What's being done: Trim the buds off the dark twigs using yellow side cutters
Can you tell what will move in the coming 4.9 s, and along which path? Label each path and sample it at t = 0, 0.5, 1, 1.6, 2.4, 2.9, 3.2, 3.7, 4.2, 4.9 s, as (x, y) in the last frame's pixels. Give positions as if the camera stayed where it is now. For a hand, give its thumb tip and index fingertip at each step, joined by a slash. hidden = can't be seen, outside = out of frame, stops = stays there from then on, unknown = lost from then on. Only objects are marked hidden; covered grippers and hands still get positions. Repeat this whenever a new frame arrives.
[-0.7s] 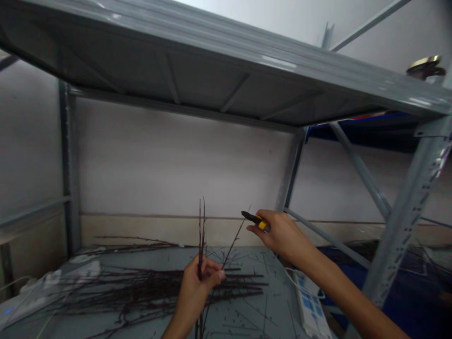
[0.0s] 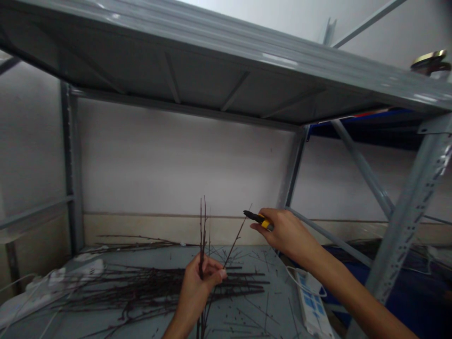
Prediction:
yellow side cutters: (263, 221) (262, 223) (246, 232) (234, 250) (234, 262) (247, 241) (243, 247) (239, 249) stops
small bunch of dark twigs: (203, 278) (202, 280) (194, 278) (190, 269) (199, 270) (196, 274) stops
left hand: (225, 271)/(207, 273) (225, 274)/(206, 275) (217, 267)/(199, 272) (198, 252)/(196, 252) (221, 259)/(209, 266) (217, 260)/(201, 267) (217, 261)/(202, 267) (218, 263)/(202, 269) (220, 265)/(203, 272) (220, 264)/(202, 273)
right hand: (256, 223)/(260, 226) (251, 221)/(259, 229) (236, 231)/(244, 245) (217, 253)/(224, 254) (219, 268)/(222, 271) (239, 243)/(241, 239) (238, 253)/(239, 246) (234, 252)/(236, 250) (229, 252)/(236, 256) (234, 255)/(240, 256)

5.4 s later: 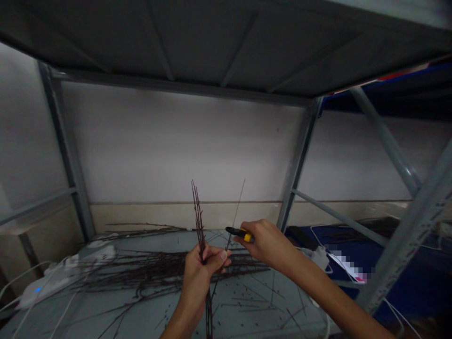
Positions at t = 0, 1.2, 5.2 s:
bunch of thin dark twigs: (155, 263) (155, 263) (187, 255)
bunch of budded dark twigs: (162, 266) (162, 266) (193, 257)
left hand: (228, 250)/(209, 259) (221, 250)/(205, 260) (219, 262)/(221, 254)
right hand: (237, 237)/(244, 239) (225, 242)/(235, 240) unknown

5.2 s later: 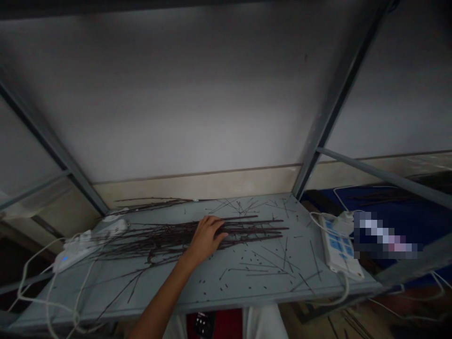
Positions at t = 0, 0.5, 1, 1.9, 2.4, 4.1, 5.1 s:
yellow side cutters: hidden hidden (300, 240) hidden hidden outside outside
bunch of thin dark twigs: (187, 231) (209, 209) (210, 194) (202, 205) (197, 210) (193, 269) (210, 270)
bunch of budded dark twigs: (194, 232) (216, 205) (218, 195) hidden hidden (210, 267) (216, 263)
left hand: (224, 234)/(226, 226) (224, 201)/(234, 199) (241, 202)/(237, 199) unknown

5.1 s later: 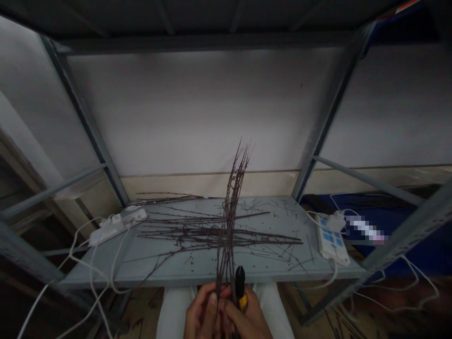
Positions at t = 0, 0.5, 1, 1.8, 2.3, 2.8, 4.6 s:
yellow side cutters: (242, 295) (244, 298) (236, 295) (240, 292) (243, 284) (245, 275) (243, 260)
bunch of thin dark twigs: (226, 240) (219, 237) (218, 236) (224, 238) (220, 234) (216, 229) (205, 233)
bunch of budded dark twigs: (231, 235) (228, 235) (228, 234) (229, 231) (231, 229) (233, 228) (244, 228)
right hand: (222, 297)/(224, 293) (226, 295)/(224, 290) (218, 286)/(221, 285) (222, 286)/(223, 288) unknown

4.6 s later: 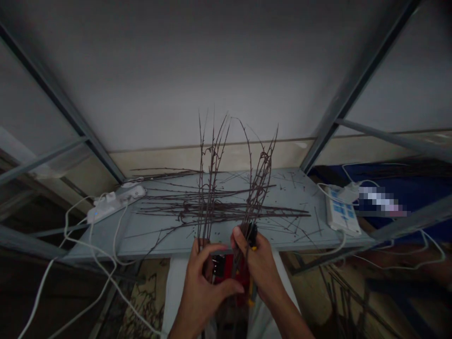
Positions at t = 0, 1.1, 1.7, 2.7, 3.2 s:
yellow side cutters: (252, 243) (235, 223) (230, 236) (289, 241) (263, 241)
bunch of thin dark twigs: (207, 212) (216, 203) (180, 229) (189, 236) (189, 236)
bunch of budded dark twigs: (254, 207) (237, 185) (231, 203) (293, 204) (255, 208)
small curly twig piece: hidden (239, 123) (235, 125) (247, 134) (252, 138)
left hand: (238, 276)/(224, 253) (208, 261)/(216, 266) (184, 241)/(192, 256) (125, 266)/(133, 275) (143, 290)/(143, 283)
right hand: (235, 229)/(236, 246) (217, 212)/(223, 220) (212, 221)/(222, 231) (262, 222)/(271, 233) (242, 226)/(250, 238)

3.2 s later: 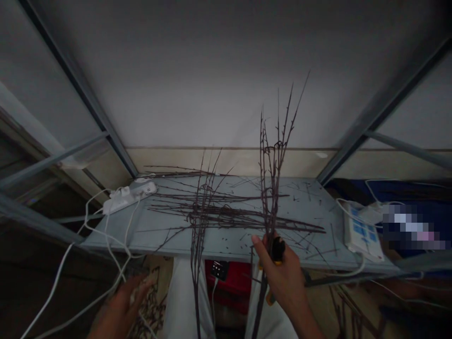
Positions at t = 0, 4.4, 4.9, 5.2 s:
yellow side cutters: (277, 257) hidden hidden (300, 306)

